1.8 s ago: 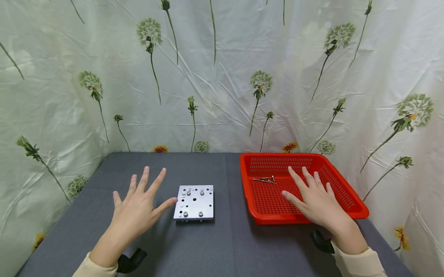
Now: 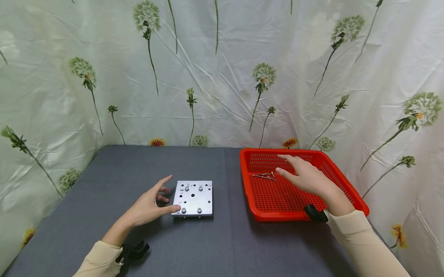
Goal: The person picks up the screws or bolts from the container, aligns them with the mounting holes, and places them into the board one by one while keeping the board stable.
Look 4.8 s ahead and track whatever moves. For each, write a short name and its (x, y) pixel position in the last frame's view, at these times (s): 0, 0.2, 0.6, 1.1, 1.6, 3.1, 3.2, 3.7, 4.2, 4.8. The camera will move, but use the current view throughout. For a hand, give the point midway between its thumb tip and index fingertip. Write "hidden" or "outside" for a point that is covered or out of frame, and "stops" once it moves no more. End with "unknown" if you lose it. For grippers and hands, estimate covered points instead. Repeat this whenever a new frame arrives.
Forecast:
right hand: (275, 164) (276, 165) (278, 166) (274, 166) (266, 167) (252, 172) (252, 172) (252, 175) (251, 178) (248, 178)

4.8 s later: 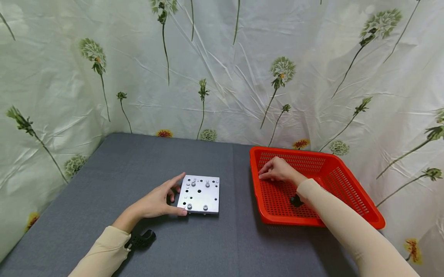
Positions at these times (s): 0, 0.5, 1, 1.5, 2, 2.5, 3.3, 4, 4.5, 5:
small silver screw: hidden hidden (262, 160) (260, 145) (248, 141) (222, 150) (206, 170) (192, 173) (189, 185) (188, 189)
right hand: (258, 177) (258, 172) (262, 160) (257, 145) (245, 141) (220, 148) (202, 165) (190, 171) (186, 185) (184, 187)

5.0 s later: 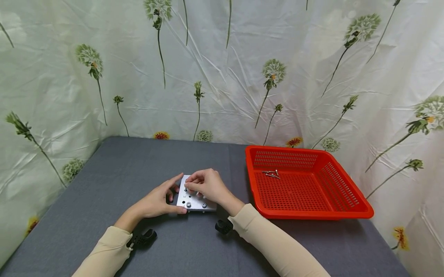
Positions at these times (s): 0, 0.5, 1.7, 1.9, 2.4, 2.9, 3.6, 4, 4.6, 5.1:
right hand: (182, 186) (181, 189) (184, 188) (185, 185) (185, 174) (205, 158) (240, 142) (258, 139) (269, 161) (267, 174)

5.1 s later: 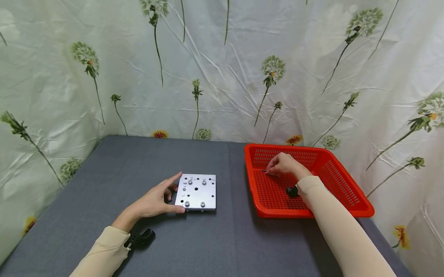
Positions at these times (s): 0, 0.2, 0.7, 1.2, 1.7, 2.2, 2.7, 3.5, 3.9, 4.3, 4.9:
small silver screw: hidden hidden hidden hidden (258, 160) (248, 155) (231, 164) (207, 189) (209, 194) (213, 194) (213, 195)
right hand: (266, 173) (265, 175) (264, 176) (264, 174) (258, 160) (247, 155) (231, 163) (205, 188) (208, 192) (212, 193) (211, 196)

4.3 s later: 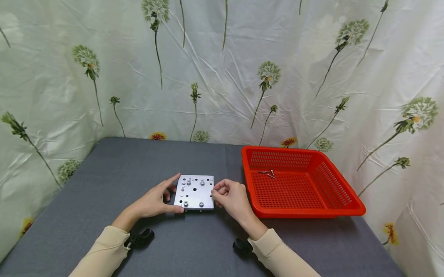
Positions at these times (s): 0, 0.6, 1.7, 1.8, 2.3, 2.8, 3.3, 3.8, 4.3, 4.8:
right hand: (210, 193) (209, 196) (208, 196) (207, 195) (200, 188) (213, 163) (239, 138) (258, 137) (262, 154) (264, 168)

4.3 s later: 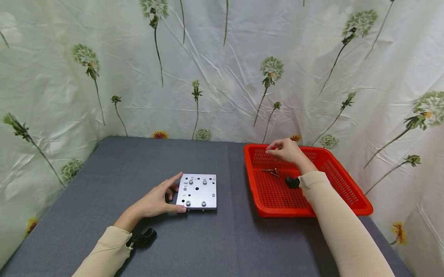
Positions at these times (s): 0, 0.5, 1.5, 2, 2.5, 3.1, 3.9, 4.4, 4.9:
small silver screw: (267, 170) (267, 170) (267, 170) (266, 171) (262, 167) (258, 161) (246, 152) (228, 149) (208, 150)
right hand: (265, 152) (267, 166) (266, 174) (267, 174) (265, 172) (261, 164) (247, 154) (230, 150) (211, 148)

